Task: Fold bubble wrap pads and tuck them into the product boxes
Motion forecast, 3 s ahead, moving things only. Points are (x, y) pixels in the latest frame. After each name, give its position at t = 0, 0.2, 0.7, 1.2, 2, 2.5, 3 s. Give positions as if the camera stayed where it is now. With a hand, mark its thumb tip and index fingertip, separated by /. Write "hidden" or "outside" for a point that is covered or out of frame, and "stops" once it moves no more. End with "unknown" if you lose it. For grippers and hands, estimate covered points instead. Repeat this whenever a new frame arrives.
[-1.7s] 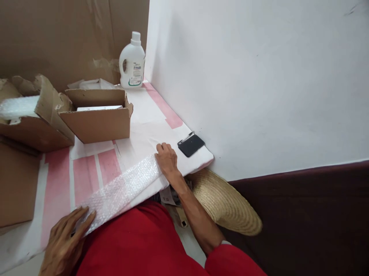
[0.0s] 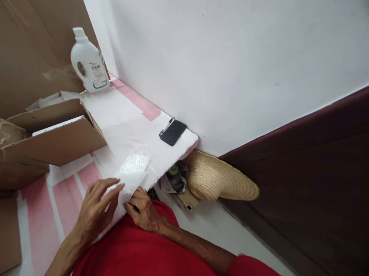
clear bubble wrap pad: (130, 178) (127, 181) (125, 182) (133, 174) (133, 168) (133, 169) (23, 92)
left hand: (112, 193)/(123, 184) (111, 210)/(126, 198) (115, 209)/(124, 200) (130, 168)/(137, 164) (142, 191)/(143, 175) (127, 176)/(136, 171) (51, 154)/(33, 138)
right hand: (124, 204)/(129, 214) (125, 204)/(130, 213) (136, 195)/(131, 189) (138, 187)/(137, 185) (139, 172)/(137, 161) (133, 181)/(129, 164) (49, 99)/(35, 99)

